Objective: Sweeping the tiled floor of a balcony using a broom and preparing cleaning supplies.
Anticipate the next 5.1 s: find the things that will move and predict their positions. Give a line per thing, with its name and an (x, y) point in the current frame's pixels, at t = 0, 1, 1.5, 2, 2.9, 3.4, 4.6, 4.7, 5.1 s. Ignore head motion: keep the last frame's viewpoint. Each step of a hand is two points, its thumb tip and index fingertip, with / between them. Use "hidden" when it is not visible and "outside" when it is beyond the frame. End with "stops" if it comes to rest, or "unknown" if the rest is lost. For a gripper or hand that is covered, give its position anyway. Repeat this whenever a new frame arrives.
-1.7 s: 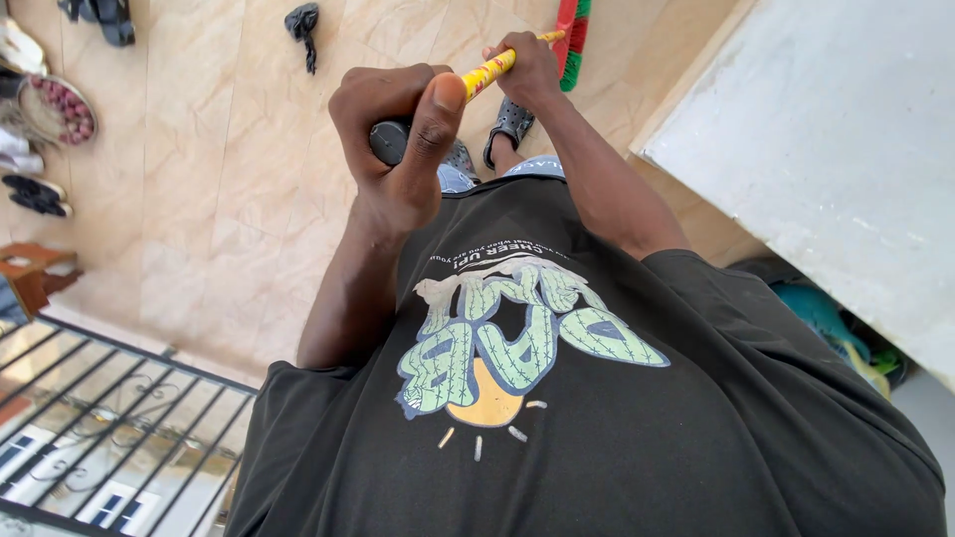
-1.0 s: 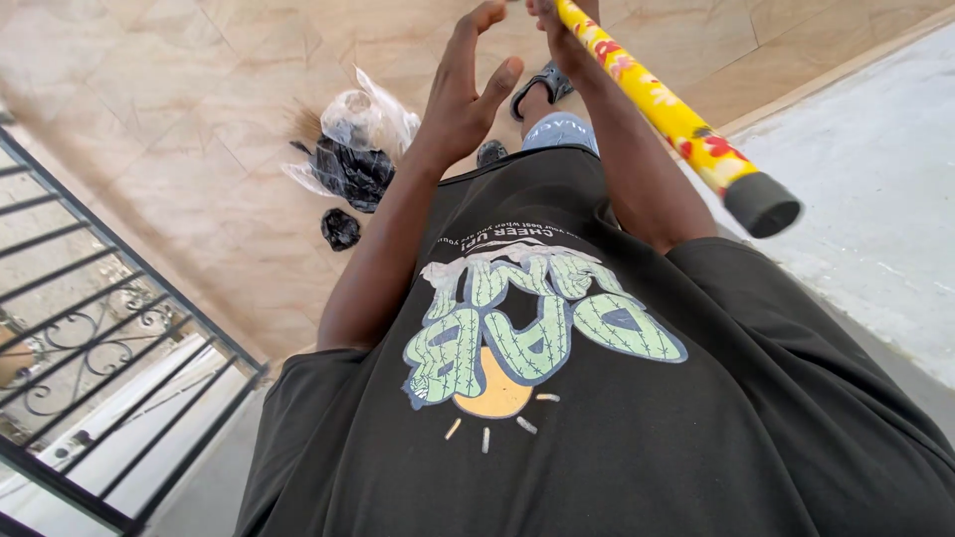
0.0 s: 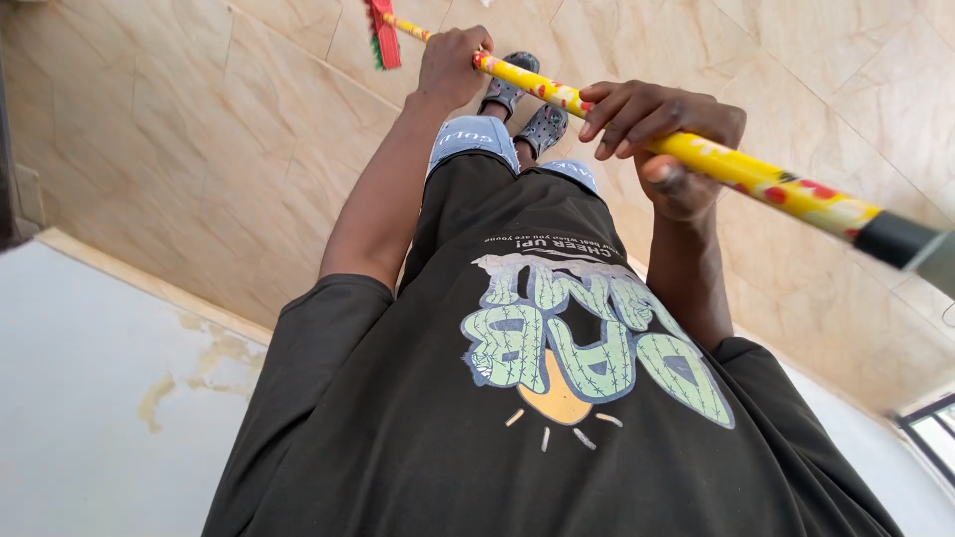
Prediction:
broom with yellow floral handle: (492, 66) (598, 62) (755, 93) (524, 73) (698, 91) (746, 135) (761, 147) (753, 155) (748, 162)
white translucent plastic bag: hidden hidden hidden hidden hidden hidden (684, 37) (685, 42) (700, 64)
left hand: (488, 59)/(487, 54) (588, 43)/(589, 36) (730, 78)/(727, 65) (502, 40)/(485, 46) (686, 68)/(659, 72) (732, 118)/(699, 114) (725, 140)/(716, 123) (715, 150)/(714, 129) (721, 142)/(703, 130)
right hand: (656, 174)/(624, 148) (663, 125)/(664, 160) (880, 203)/(870, 199) (689, 158)/(659, 173) (861, 151)/(814, 196) (870, 218)/(836, 233) (924, 279)/(911, 249) (904, 299)/(867, 288) (878, 313)/(829, 288)

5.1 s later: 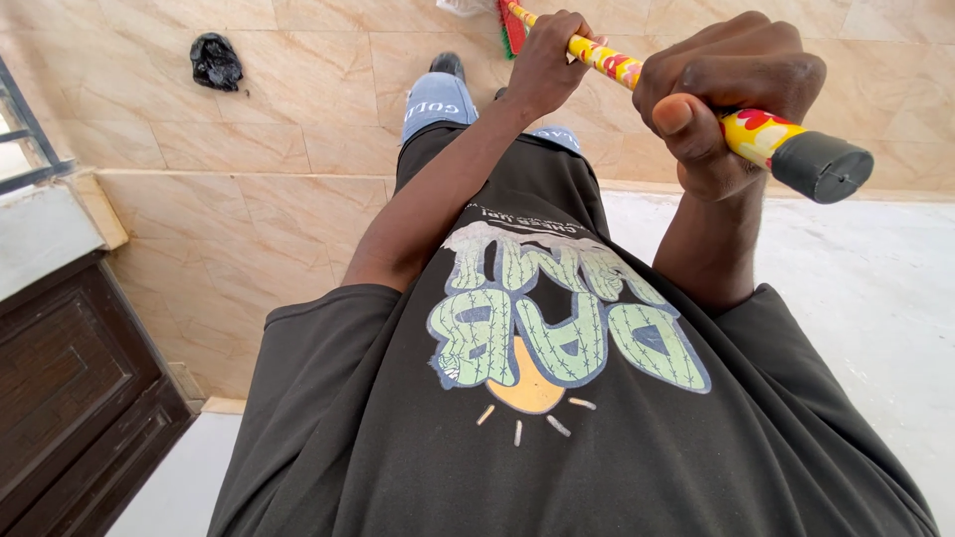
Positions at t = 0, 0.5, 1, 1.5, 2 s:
broom with yellow floral handle: (591, 52) (615, 31) outside (443, 83) (459, 81)
white translucent plastic bag: (466, 6) outside stops
left hand: (605, 43)/(582, 43) (627, 24)/(597, 25) outside (457, 47)/(438, 63) (480, 51)/(463, 68)
right hand: (685, 133)/(679, 130) (736, 102)/(711, 98) (847, 183)/(767, 146) (546, 140)/(540, 143) (483, 132)/(524, 148)

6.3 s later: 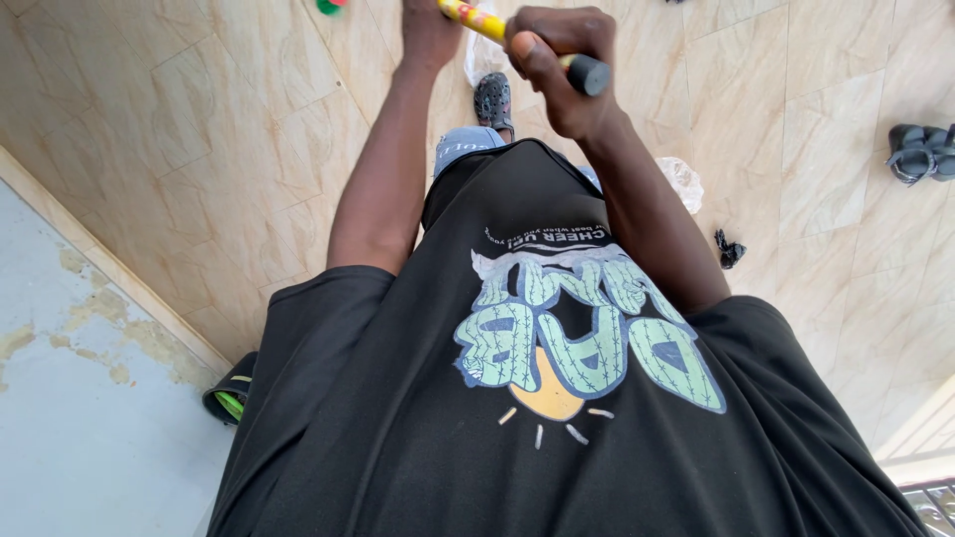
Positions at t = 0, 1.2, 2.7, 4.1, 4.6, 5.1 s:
broom with yellow floral handle: (463, 12) outside outside outside outside outside
white translucent plastic bag: (480, 57) (480, 57) (480, 57) (480, 57) (480, 57) outside
right hand: (535, 38)/(547, 82) outside unknown

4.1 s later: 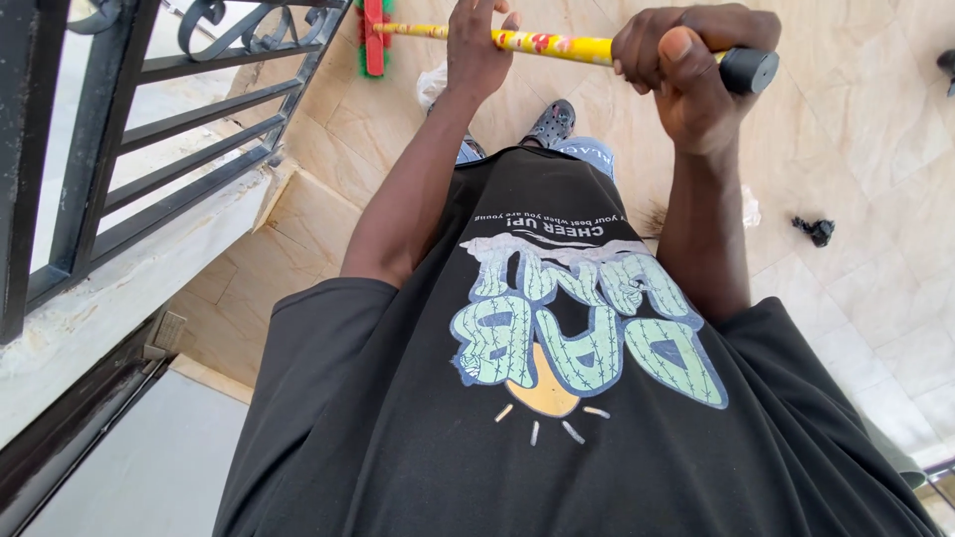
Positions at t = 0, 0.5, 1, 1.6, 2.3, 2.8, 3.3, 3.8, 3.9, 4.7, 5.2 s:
broom with yellow floral handle: (515, 40) (756, 50) (758, 101) (726, 121) (762, 113) (801, 108) (787, 109) (731, 77) (729, 80) (754, 81) (592, 83)
white translucent plastic bag: (433, 85) (433, 85) (494, 91) (901, 133) (858, 121) outside outside (827, 75) (818, 75) (912, 84) (912, 84)
right hand: (683, 55)/(666, 71) (864, 120)/(858, 114) outside/(948, 240) (879, 238)/(897, 249) outside outside outside (857, 192)/(889, 214) (860, 187)/(885, 212) outside/(918, 281) (762, 161)/(751, 185)

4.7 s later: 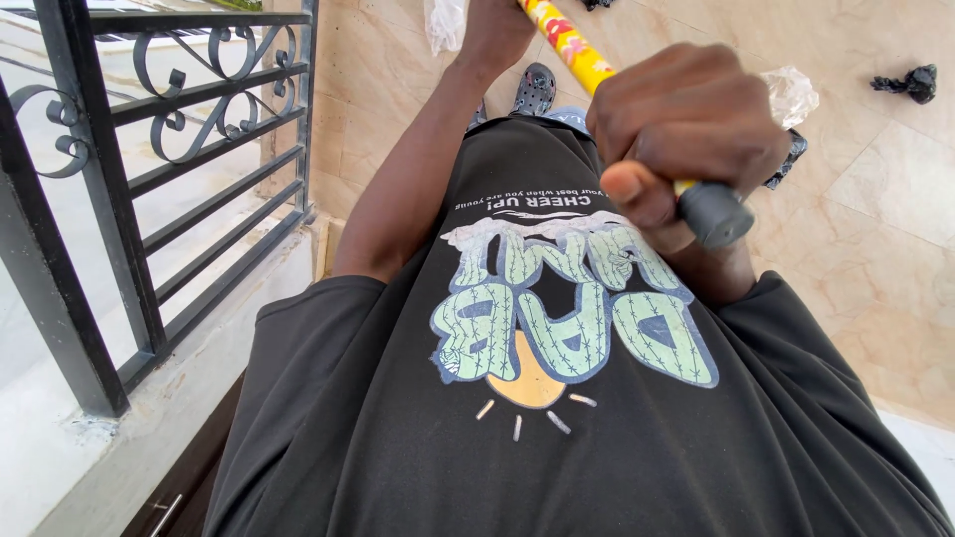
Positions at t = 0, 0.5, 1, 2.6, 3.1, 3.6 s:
broom with yellow floral handle: (546, 18) (415, 86) (513, 49) outside outside outside
left hand: (537, 7)/(537, 1) (433, 56)/(414, 56) (535, 40)/(535, 35) unknown
right hand: (636, 200)/(656, 184) (464, 123)/(515, 137) (519, 120)/(556, 141) (605, 113)/(589, 141) outside outside

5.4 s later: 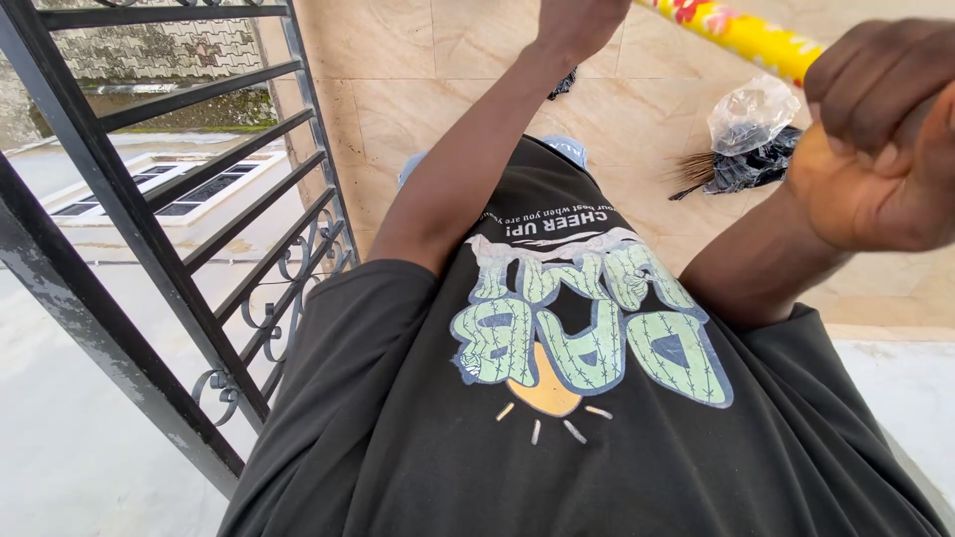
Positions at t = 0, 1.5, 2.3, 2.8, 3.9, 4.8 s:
broom with yellow floral handle: (675, 7) (681, 35) (609, 27) outside outside outside
right hand: (943, 104)/(875, 151) outside/(904, 207) (785, 87)/(765, 116) outside/(918, 163) outside outside

